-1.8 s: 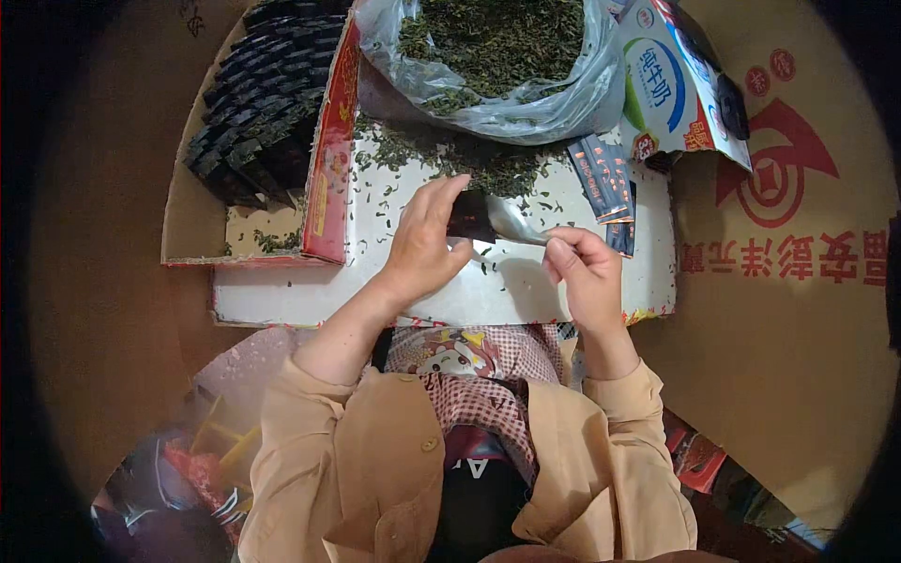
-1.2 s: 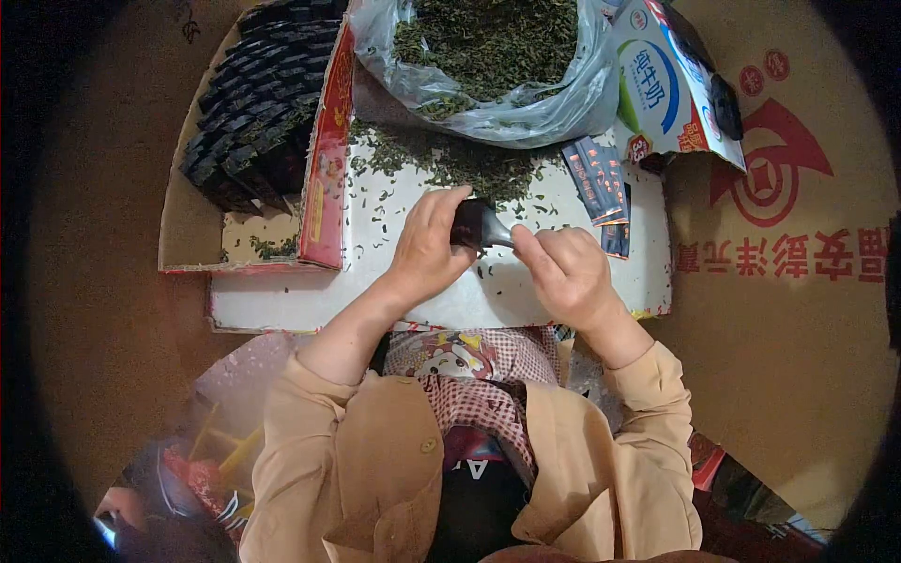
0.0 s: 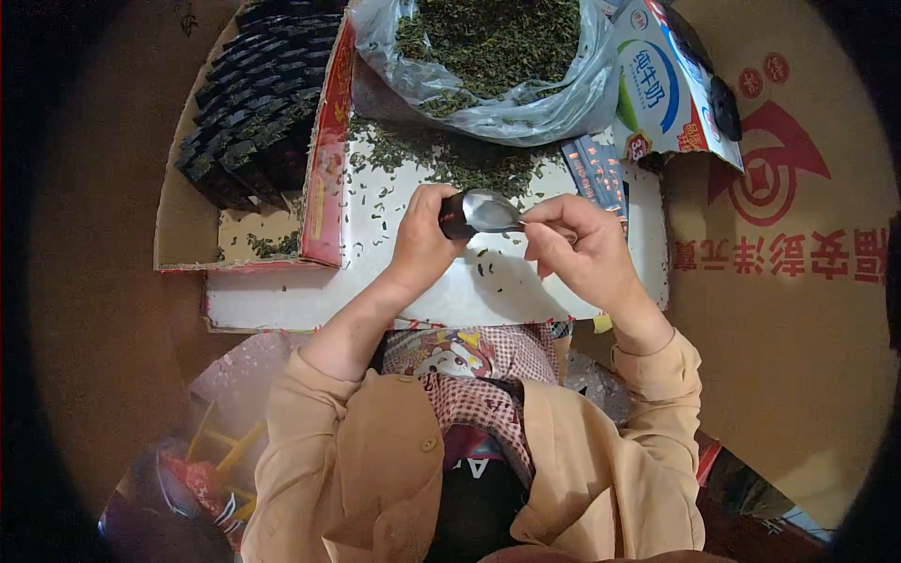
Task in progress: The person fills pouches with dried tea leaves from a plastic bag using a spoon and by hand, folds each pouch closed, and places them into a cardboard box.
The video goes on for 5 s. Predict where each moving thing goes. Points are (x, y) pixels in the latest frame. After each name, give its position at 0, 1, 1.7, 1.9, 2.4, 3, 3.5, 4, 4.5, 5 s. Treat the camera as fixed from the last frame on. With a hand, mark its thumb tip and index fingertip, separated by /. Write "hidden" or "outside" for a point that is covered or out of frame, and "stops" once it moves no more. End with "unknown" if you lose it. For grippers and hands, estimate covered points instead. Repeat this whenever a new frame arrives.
metal spoon: (501, 217) (504, 169) (518, 178) (526, 182) (511, 180) (498, 182) (488, 209) (482, 167) (511, 169) (504, 174)
black tea pouch: (458, 215) (449, 209) (447, 196) (453, 193) (464, 196) (462, 196) (435, 189) (433, 190) (441, 190) (456, 192)
left hand: (463, 232)/(452, 196) (466, 218)/(435, 189) (462, 216)/(435, 180) (466, 215)/(439, 177) (467, 214)/(451, 175) (460, 214)/(445, 175) (449, 207)/(419, 172) (449, 207)/(416, 171) (456, 209)/(425, 172) (465, 213)/(440, 173)
right hand: (536, 225)/(525, 225) (533, 160)/(535, 173) (549, 187)/(544, 191) (565, 190)/(559, 197) (535, 184)/(539, 181) (531, 203)/(533, 197) (512, 193)/(515, 207) (507, 161)/(507, 167) (548, 178)/(540, 180) (533, 175)/(537, 171)

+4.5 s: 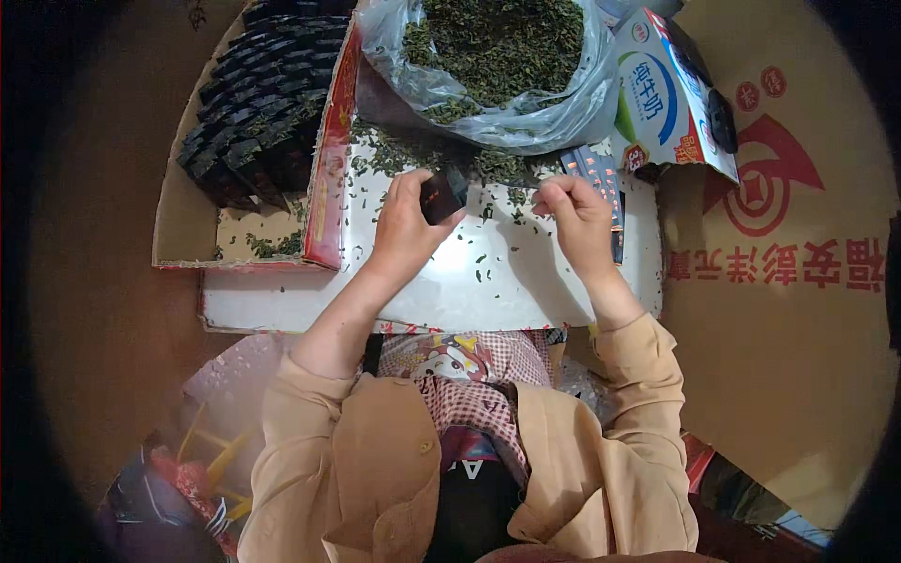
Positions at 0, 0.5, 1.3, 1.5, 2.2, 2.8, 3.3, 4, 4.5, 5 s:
metal spoon: (512, 177) (507, 182) (498, 216) (467, 214) (467, 168) (508, 172) (504, 183) (490, 171) (492, 185) (549, 205)
black tea pouch: (442, 196) (457, 198) (426, 202) (419, 200) (423, 201) (431, 196) (457, 196) stops
left hand: (457, 215)/(427, 177) (465, 220)/(442, 179) (442, 215)/(415, 180) (437, 217)/(407, 183) (440, 217)/(408, 184) (446, 214)/(417, 178) (464, 215)/(444, 177) stops
right hand: (548, 187)/(541, 189) (536, 184)/(539, 180) (521, 202)/(525, 214) (491, 198)/(491, 211) (484, 164)/(484, 165) (537, 181)/(533, 182) (528, 181)/(534, 176) (526, 195)/(521, 196) (525, 214)/(520, 212) (565, 196)/(571, 201)

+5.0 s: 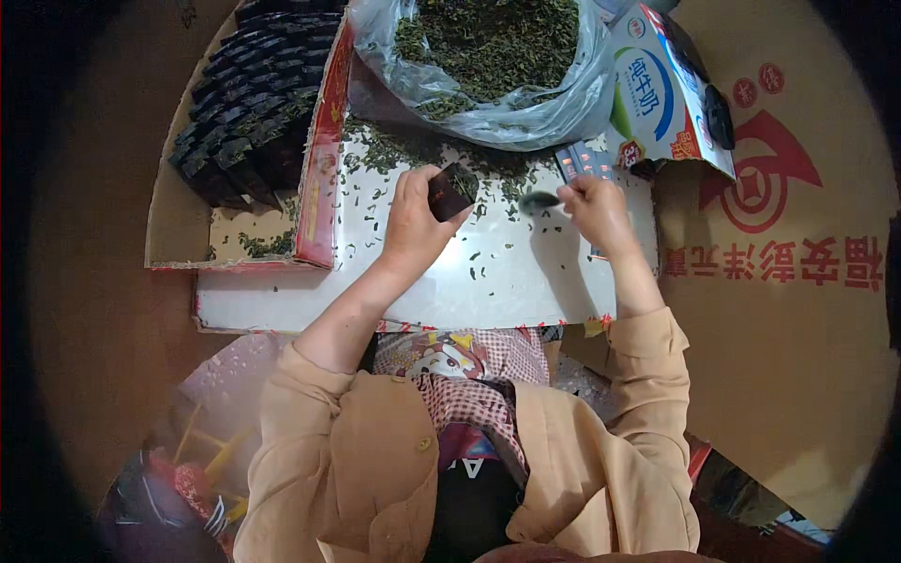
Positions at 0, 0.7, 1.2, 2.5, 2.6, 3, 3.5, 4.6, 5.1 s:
metal spoon: (543, 201) (521, 178) (507, 179) (488, 179) (490, 180) (512, 180) (506, 231) (511, 240) (507, 239)
black tea pouch: (450, 191) (448, 191) (456, 196) (445, 197) (448, 198) (443, 198) (451, 205) (185, 183) (196, 187)
left hand: (465, 209)/(439, 174) (465, 209)/(437, 176) (472, 213)/(444, 178) (453, 228)/(434, 174) (457, 226)/(436, 175) (455, 225)/(426, 174) (460, 233)/(436, 184) (198, 201)/(179, 177) (202, 191)/(179, 173)
right hand: (560, 193)/(566, 197) (546, 181)/(541, 185) (547, 200)/(547, 195) (521, 233)/(514, 213) (522, 235)/(515, 214) (556, 225)/(555, 219) (534, 249)/(535, 245) (538, 255)/(535, 254) (536, 256)/(532, 253)

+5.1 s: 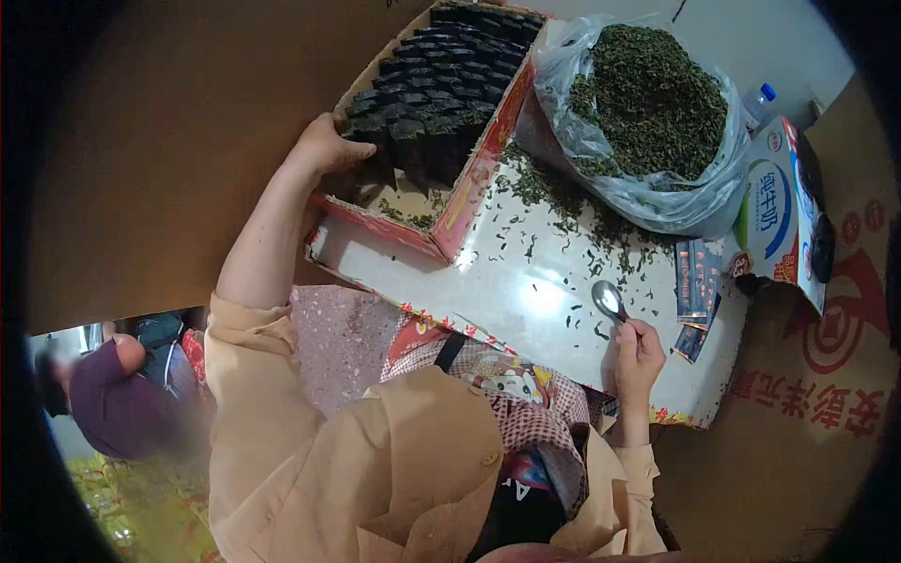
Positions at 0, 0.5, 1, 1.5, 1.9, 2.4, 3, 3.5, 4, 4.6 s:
metal spoon: (610, 303) (609, 300) (610, 299) (611, 299) (615, 303) (726, 293) (668, 307) (666, 290) (644, 292) (666, 304)
black tea pouch: (693, 281) (693, 281) (693, 281) (693, 281) (693, 281) (693, 281) (673, 262) (663, 241) (630, 273) (594, 266)
left hand: (366, 148)/(350, 124) (368, 145)/(354, 139) (345, 138)/(334, 115) (558, 298)/(572, 270) (559, 331)/(570, 309) (597, 319)/(601, 299) (682, 287)/(656, 256) (656, 253)/(641, 254) (622, 308)/(633, 264) (564, 275)/(593, 235)
right hand: (627, 327)/(625, 324) (625, 326)/(624, 323) (625, 326)/(625, 322) (624, 327)/(625, 323) (628, 330)/(631, 326) (727, 321)/(727, 313) (676, 324)/(678, 321) (670, 319)/(673, 315) (645, 318)/(650, 312) (682, 343)/(685, 340)

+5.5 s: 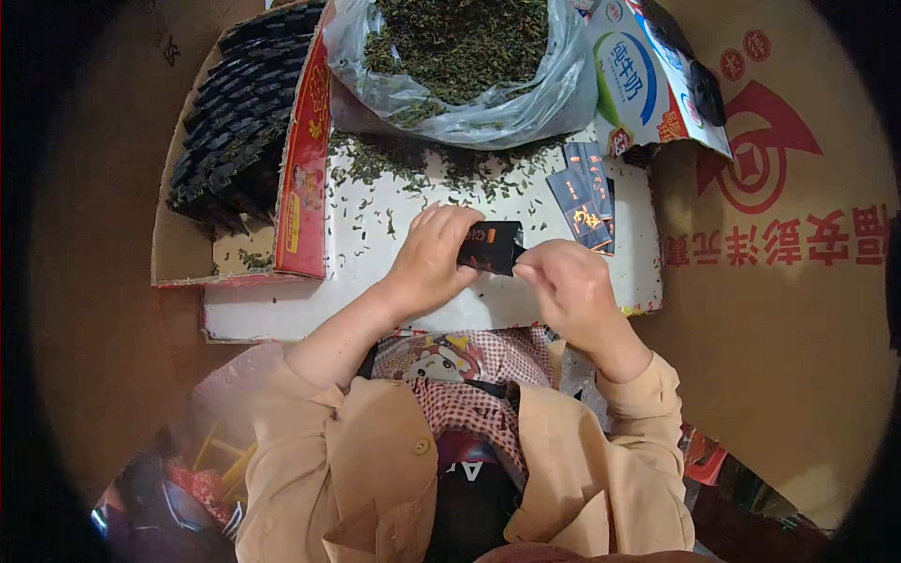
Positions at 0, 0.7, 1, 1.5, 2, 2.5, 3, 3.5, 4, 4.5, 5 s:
metal spoon: (518, 252) (505, 250) (499, 252) (496, 246) (526, 136) (461, 92) (470, 77) (479, 93) (473, 167) (470, 163) (474, 91)
black tea pouch: (487, 246) (474, 242) (474, 247) (463, 240) (448, 226) (443, 225) (434, 216) (423, 185) (430, 187) (439, 190) (428, 189)
left hand: (472, 264)/(478, 218) (457, 255)/(465, 214) (465, 261)/(466, 221) (472, 261)/(454, 224) (458, 246)/(434, 210) (447, 244)/(423, 206) (443, 234)/(415, 201) (435, 204)/(400, 174) (449, 211)/(416, 177) (458, 218)/(427, 182) (440, 212)/(406, 177)
right hand: (522, 270)/(528, 262) (519, 271)/(524, 259) (524, 235)/(521, 246) (534, 235)/(531, 246) (551, 130)/(549, 142) (470, 76)/(485, 82) (483, 66)/(489, 67) (509, 105)/(509, 105) (511, 176)/(510, 174) (512, 192)/(500, 182) (509, 108)/(508, 101)

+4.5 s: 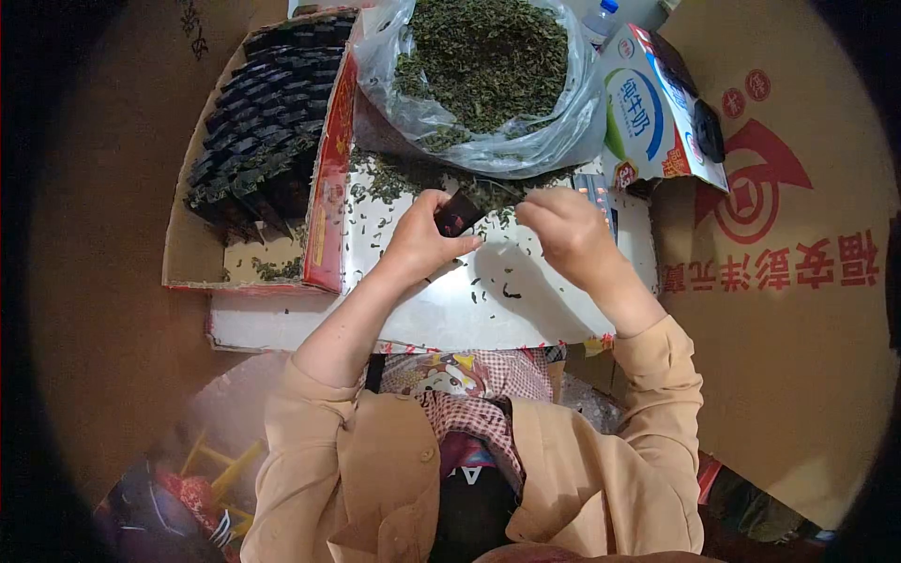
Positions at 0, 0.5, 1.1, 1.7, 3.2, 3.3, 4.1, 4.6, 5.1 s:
metal spoon: (498, 193) (504, 124) (468, 105) (496, 117) (480, 206) (479, 211) (467, 121) (496, 116) (492, 192)
black tea pouch: (459, 214) (446, 213) (438, 219) (443, 212) (460, 221) (459, 224) (453, 222) (445, 217) (453, 216)
left hand: (478, 243)/(449, 206) (461, 236)/(429, 200) (452, 241)/(422, 208) (460, 236)/(428, 202) (475, 241)/(447, 204) (475, 242)/(446, 205) (470, 245)/(437, 207) (467, 237)/(431, 200) (480, 239)/(448, 202)
right hand: (534, 222)/(525, 212) (536, 143)/(535, 136) (478, 93)/(478, 99) (515, 107)/(514, 112) (518, 249)/(504, 232) (514, 255)/(498, 237) (480, 119)/(480, 115) (523, 118)/(522, 119) (535, 193)/(533, 189)

